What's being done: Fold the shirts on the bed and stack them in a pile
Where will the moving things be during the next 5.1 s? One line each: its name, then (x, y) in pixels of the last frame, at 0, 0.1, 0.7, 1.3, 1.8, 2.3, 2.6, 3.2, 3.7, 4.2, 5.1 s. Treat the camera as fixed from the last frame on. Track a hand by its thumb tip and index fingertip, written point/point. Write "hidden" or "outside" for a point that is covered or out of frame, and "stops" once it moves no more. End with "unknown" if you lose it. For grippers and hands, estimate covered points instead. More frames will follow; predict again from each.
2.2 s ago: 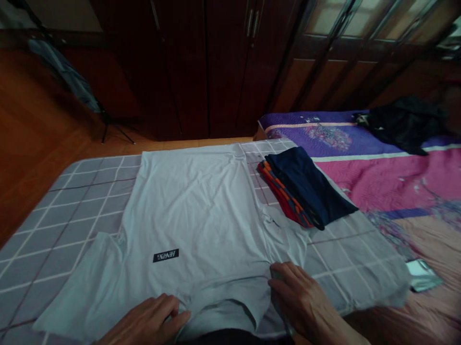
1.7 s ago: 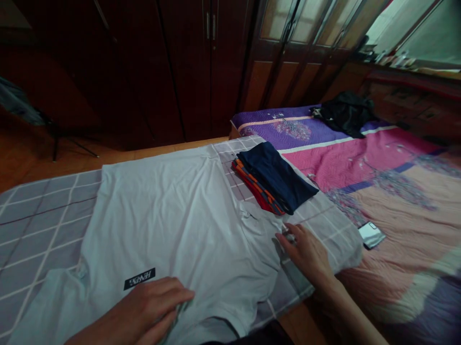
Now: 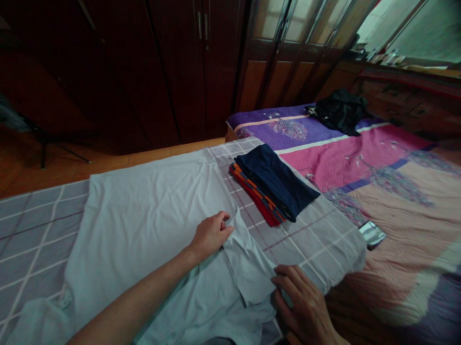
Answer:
pale blue-gray T-shirt: (157, 249) (157, 246) (155, 244) (154, 243) (155, 243) (156, 245) (160, 247) (173, 252) (171, 241) (182, 232) (180, 232)
left hand: (230, 227)/(231, 222) (230, 228)/(227, 232) (233, 223)/(244, 205) (226, 227)/(233, 209) (243, 233)/(247, 223) (244, 304)/(242, 289) (238, 307)/(239, 284) (128, 286)/(135, 256) outside outside outside
right hand: (282, 285)/(274, 284) (286, 282)/(279, 280) (280, 282)/(277, 291) (282, 280)/(274, 274) (277, 278)/(276, 280) (278, 266)/(273, 263) (266, 257)/(258, 245) (229, 251)/(227, 223) (197, 284)/(178, 263) (198, 281)/(183, 261) (198, 268)/(191, 249)

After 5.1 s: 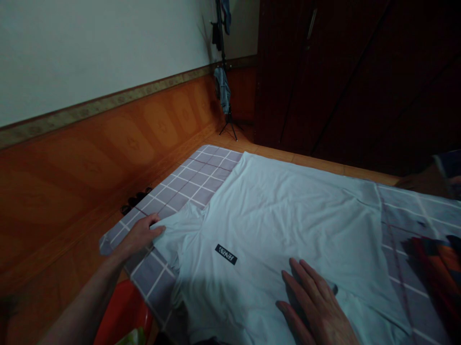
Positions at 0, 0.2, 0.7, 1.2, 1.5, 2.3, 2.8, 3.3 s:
pale blue-gray T-shirt: (277, 245) (278, 246) (279, 246) (279, 248) (278, 249) (279, 248) (276, 253) (267, 272)
left hand: (165, 226)/(160, 228) (183, 237)/(181, 237) (181, 277)/(190, 268) (202, 225)/(211, 224) (214, 220)/(223, 223) (220, 270)/(228, 235) (223, 273)/(232, 237) (169, 319)/(186, 306)
right hand: (280, 303)/(283, 275) (281, 304)/(284, 277) (281, 303)/(283, 277) (282, 304)/(283, 277) (282, 303)/(283, 277) (281, 304)/(282, 275) (285, 303)/(282, 276) outside

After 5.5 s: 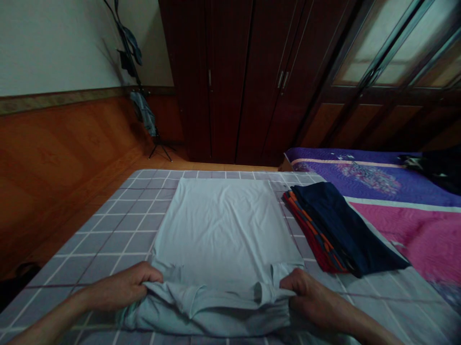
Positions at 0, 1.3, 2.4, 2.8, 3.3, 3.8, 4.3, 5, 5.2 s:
pale blue-gray T-shirt: (222, 249) (222, 217) (227, 216) (222, 215) (223, 214) (224, 211) stops
left hand: (141, 293)/(150, 305) (194, 177)/(193, 180) (210, 191)/(212, 183) (210, 191)/(212, 182) (190, 175)/(189, 175) (185, 180)/(184, 183) (185, 180)/(184, 181) (171, 221)/(164, 225) (171, 224)/(162, 231)
right hand: (297, 309)/(291, 322) (256, 180)/(256, 185) (268, 185)/(267, 183) (240, 194)/(240, 184) (235, 190)/(240, 179) (231, 192)/(235, 184) (226, 197)/(230, 186) (227, 198)/(230, 185) (231, 217)/(231, 200)

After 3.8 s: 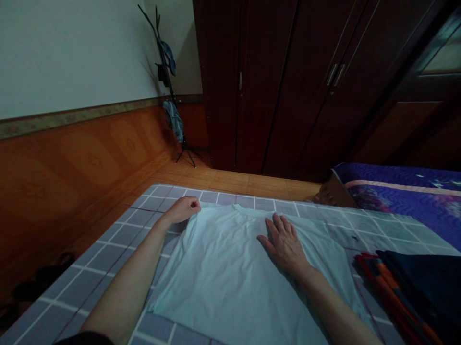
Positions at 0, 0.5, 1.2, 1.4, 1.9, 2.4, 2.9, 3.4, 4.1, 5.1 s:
pale blue-gray T-shirt: (249, 268) (251, 268) (250, 271) (252, 271) (253, 271) (251, 281) (252, 322) (247, 315) (246, 318) (244, 314)
left hand: (199, 209)/(198, 212) (199, 208)/(199, 208) (173, 276)/(163, 282) (171, 282)/(158, 292) (149, 325)/(158, 315) (130, 327)/(144, 330) outside outside/(270, 302) outside/(269, 297) (246, 283)/(249, 252)
right hand: (261, 236)/(267, 221) (254, 244)/(259, 224) (254, 245)/(260, 224) (261, 290)/(262, 255) outside outside outside (276, 342)/(278, 292) (272, 292)/(273, 260) (279, 284)/(281, 253)

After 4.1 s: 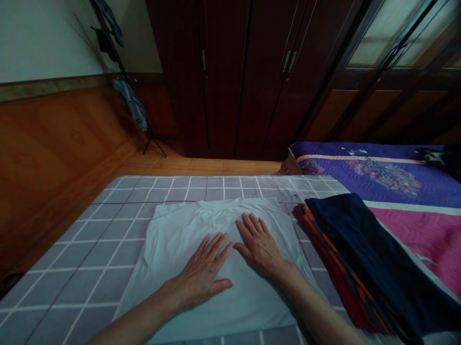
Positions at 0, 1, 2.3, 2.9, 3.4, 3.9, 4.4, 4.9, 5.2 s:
pale blue-gray T-shirt: (220, 264) (218, 262) (217, 258) (222, 262) (204, 266) (174, 272) (172, 263) (178, 265) (181, 259)
left hand: (229, 281)/(235, 245) (219, 241)/(221, 219) (251, 342)/(266, 290) (186, 228)/(188, 208) (148, 255)/(166, 239) (137, 241)/(147, 229) (158, 230)/(148, 211) (158, 227)/(144, 211) (157, 220)/(156, 202)
right hand: (239, 242)/(239, 220) (244, 235)/(245, 214) (319, 296)/(329, 311) (305, 278)/(307, 285) (271, 252)/(272, 244) (121, 326)/(116, 299) (170, 278)/(162, 260) (202, 202)/(204, 201) (213, 198)/(213, 199)

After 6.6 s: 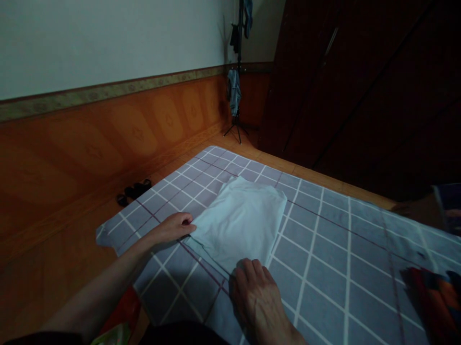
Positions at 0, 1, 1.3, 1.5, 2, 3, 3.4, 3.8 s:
left hand: (196, 227)/(188, 229) (204, 215)/(200, 209) (201, 228)/(196, 225) (198, 237)/(194, 235) (193, 243)/(191, 238) (247, 225)/(254, 207) (253, 223)/(257, 200) (253, 212)/(254, 194)
right hand: (239, 279)/(235, 283) (246, 276)/(237, 259) (262, 281)/(250, 282) (262, 283)/(250, 284) (261, 294)/(248, 295) (238, 280)/(233, 263) (236, 281)/(230, 252) (237, 282)/(230, 252)

